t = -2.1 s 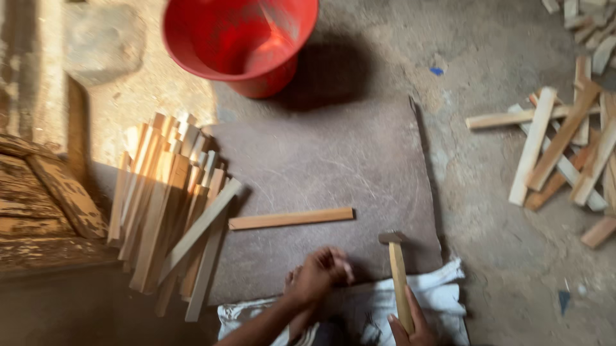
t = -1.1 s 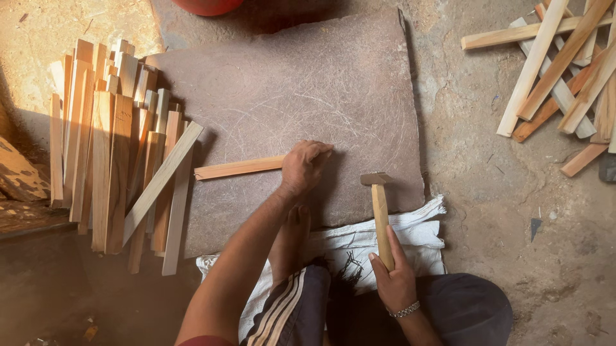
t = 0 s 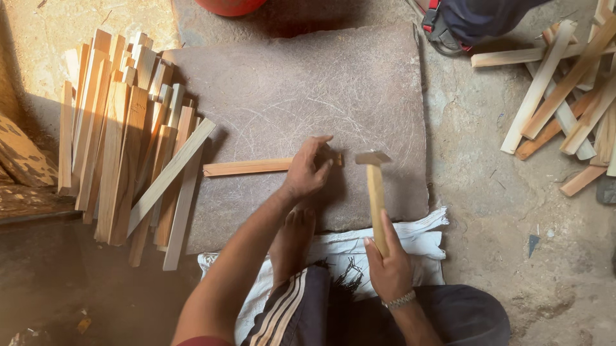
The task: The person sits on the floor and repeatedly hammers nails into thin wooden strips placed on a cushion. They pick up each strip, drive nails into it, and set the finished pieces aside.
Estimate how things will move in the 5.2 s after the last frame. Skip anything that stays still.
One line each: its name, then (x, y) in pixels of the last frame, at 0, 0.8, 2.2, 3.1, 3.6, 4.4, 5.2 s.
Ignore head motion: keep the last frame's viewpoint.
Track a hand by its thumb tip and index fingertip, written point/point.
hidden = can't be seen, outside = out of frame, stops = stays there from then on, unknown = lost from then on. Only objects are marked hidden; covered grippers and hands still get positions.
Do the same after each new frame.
hammer with wooden handle: (376, 200) (383, 219) (391, 219) (379, 195) (367, 206) (388, 227) (388, 225)
reddish wooden strip: (272, 165) (325, 162) (519, 90) stops
pale wooden strip: (169, 177) (169, 177) (189, 158) (269, 172) (269, 172) (269, 172) (261, 167)
left hand: (328, 166)/(329, 139) (314, 137)/(318, 126) (195, 176)/(193, 170) (342, 277)/(345, 272) (311, 228)/(311, 215) (339, 267)/(345, 264) (324, 155)/(327, 153)
right hand: (367, 242)/(387, 214) (365, 254)/(386, 229) (380, 248)/(398, 221) (367, 230)/(387, 202) (352, 242)/(375, 212) (375, 261)/(397, 231) (373, 260)/(396, 231)

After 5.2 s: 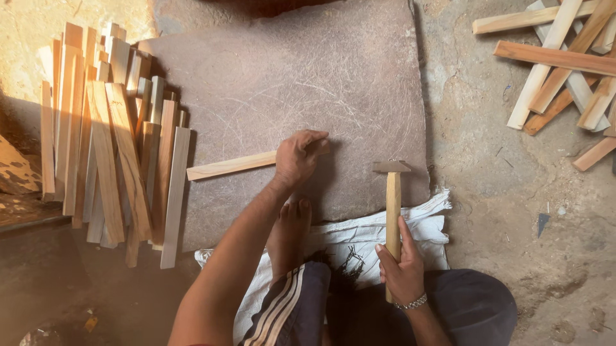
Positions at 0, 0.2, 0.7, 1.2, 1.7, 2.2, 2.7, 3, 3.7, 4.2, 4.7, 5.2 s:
hammer with wooden handle: (393, 211) (393, 214) (387, 210) (347, 183) (354, 185) (394, 220) (392, 207) (356, 189) (369, 205) (378, 214) stops
pale wooden strip: (256, 161) (256, 161) (253, 161) (253, 164) (258, 157) (325, 120) (254, 167) stops
left hand: (323, 140)/(325, 138) (322, 141)/(326, 140) (325, 145)/(328, 142) (325, 150)/(315, 114) (315, 149)/(316, 115) (338, 129)/(327, 103) (224, 170)/(208, 160) (337, 282)/(339, 273) (330, 269)/(324, 254) (329, 187)/(334, 188) (323, 181)/(329, 179) (292, 182)/(294, 172)
right hand: (377, 248)/(401, 217) (377, 249)/(400, 218) (374, 242)/(396, 209) (351, 223)/(364, 190) (354, 230)/(368, 199) (379, 258)/(401, 230) (376, 241)/(399, 214) (353, 228)/(367, 195) (361, 246)/(380, 213) (369, 252)/(388, 220) stops

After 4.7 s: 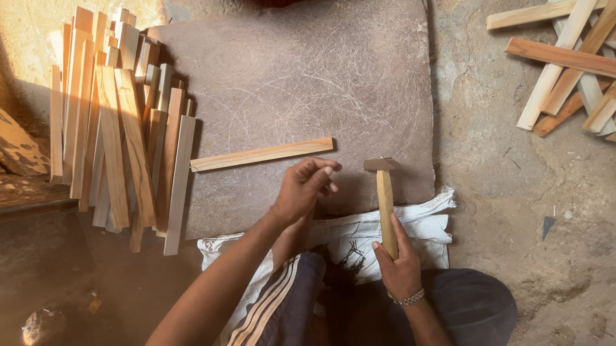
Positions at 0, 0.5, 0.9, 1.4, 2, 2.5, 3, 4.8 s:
hammer with wooden handle: (386, 208) (385, 207) (387, 207) (387, 205) (379, 185) (374, 191) (393, 224) hidden
left hand: (331, 172)/(337, 171) (300, 172)/(302, 163) (331, 144)/(331, 144) (331, 139)/(332, 138) (331, 147)/(325, 115) (321, 145)/(318, 108) (267, 169)/(273, 146) (85, 84)/(85, 87)
right hand: (374, 244)/(395, 214) (373, 243)/(394, 213) (374, 243)/(395, 213) (374, 242)/(396, 213) (365, 227)/(384, 201) (361, 218)/(377, 195) (380, 261)/(402, 232) unknown

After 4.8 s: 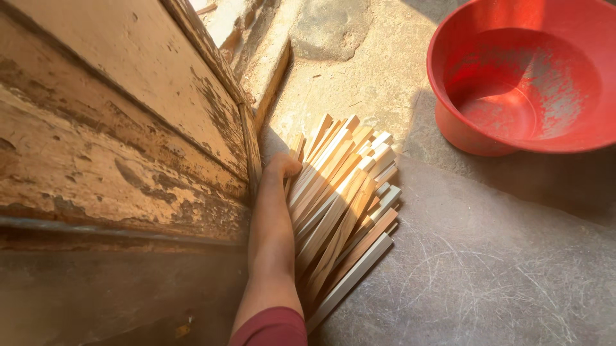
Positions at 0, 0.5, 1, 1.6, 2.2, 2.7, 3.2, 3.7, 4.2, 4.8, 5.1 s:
orange-brown grained wooden strip: (292, 163) (295, 148) (317, 262) outside outside outside outside outside outside outside outside
tan wooden strip with a knot: hidden (307, 137) (320, 238) (370, 301) stops
cream wooden strip: hidden hidden (335, 229) (382, 307) stops
left hand: (299, 163)/(293, 161) (297, 157)/(293, 152) (323, 223)/(316, 212) (460, 333)/(444, 307) outside/(461, 336) outside outside outside outside outside outside

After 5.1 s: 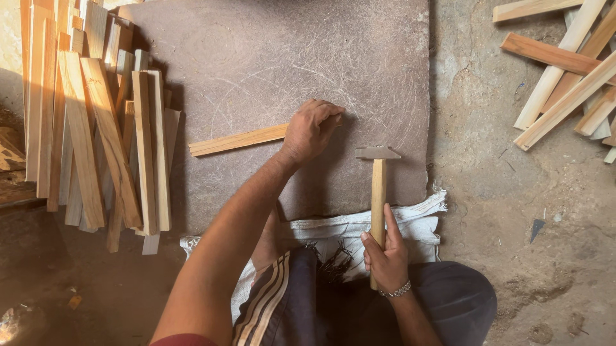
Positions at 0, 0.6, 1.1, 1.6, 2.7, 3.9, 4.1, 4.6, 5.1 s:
hammer with wooden handle: (378, 199) (364, 156) (372, 160) (379, 213) (367, 190) (381, 206) (382, 204) (379, 181) (401, 170)
orange-brown grained wooden strip: (265, 136) (259, 134) (260, 136) (296, 138) (268, 151) (254, 143) stops
left hand: (336, 115)/(340, 113) (337, 121)/(331, 79) (321, 125)/(327, 83) (338, 138)/(329, 115) (333, 263)/(330, 261) (328, 126)/(331, 123) (328, 124)/(331, 123) (329, 132)/(326, 105) (323, 134)/(314, 92)
right hand: (363, 235)/(387, 204) (361, 198)/(379, 166) (365, 205)/(382, 177) (370, 214)/(391, 195) (353, 220)/(375, 190) (365, 239)/(390, 213) (365, 238)/(390, 212) (369, 230)/(390, 200) (370, 213)/(395, 187)

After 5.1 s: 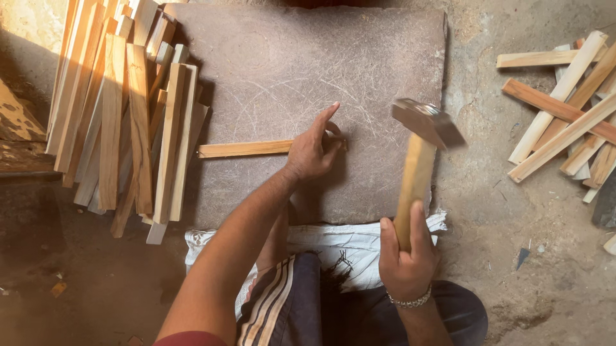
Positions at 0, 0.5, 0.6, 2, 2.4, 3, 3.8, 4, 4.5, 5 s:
hammer with wooden handle: (414, 183) (383, 233) (390, 235) (386, 226) (392, 224) (392, 220) (391, 218) (388, 218) (383, 216) (385, 214)
orange-brown grained wooden strip: (271, 147) (274, 149) (277, 150) (556, 95) stops
tan wooden strip with a knot: (169, 143) (169, 143) (169, 143) (271, 125) (298, 154) (284, 145) (284, 145) (284, 145) (280, 149) (278, 147)
left hand: (336, 144)/(334, 103) (323, 152)/(322, 122) (309, 155)/(310, 131) (251, 145)/(252, 142) (284, 163)/(291, 156) (311, 187)/(321, 182) (335, 274)/(345, 269) (339, 220)/(340, 216) (345, 140)/(345, 139) (344, 135)/(345, 133)
right hand: (380, 221)/(408, 198) (369, 262)/(391, 236) (373, 263)/(394, 238) (377, 246)/(391, 218) (381, 244)/(398, 218) (376, 238)/(401, 212) (372, 247)/(398, 220) (371, 247)/(395, 220) stops

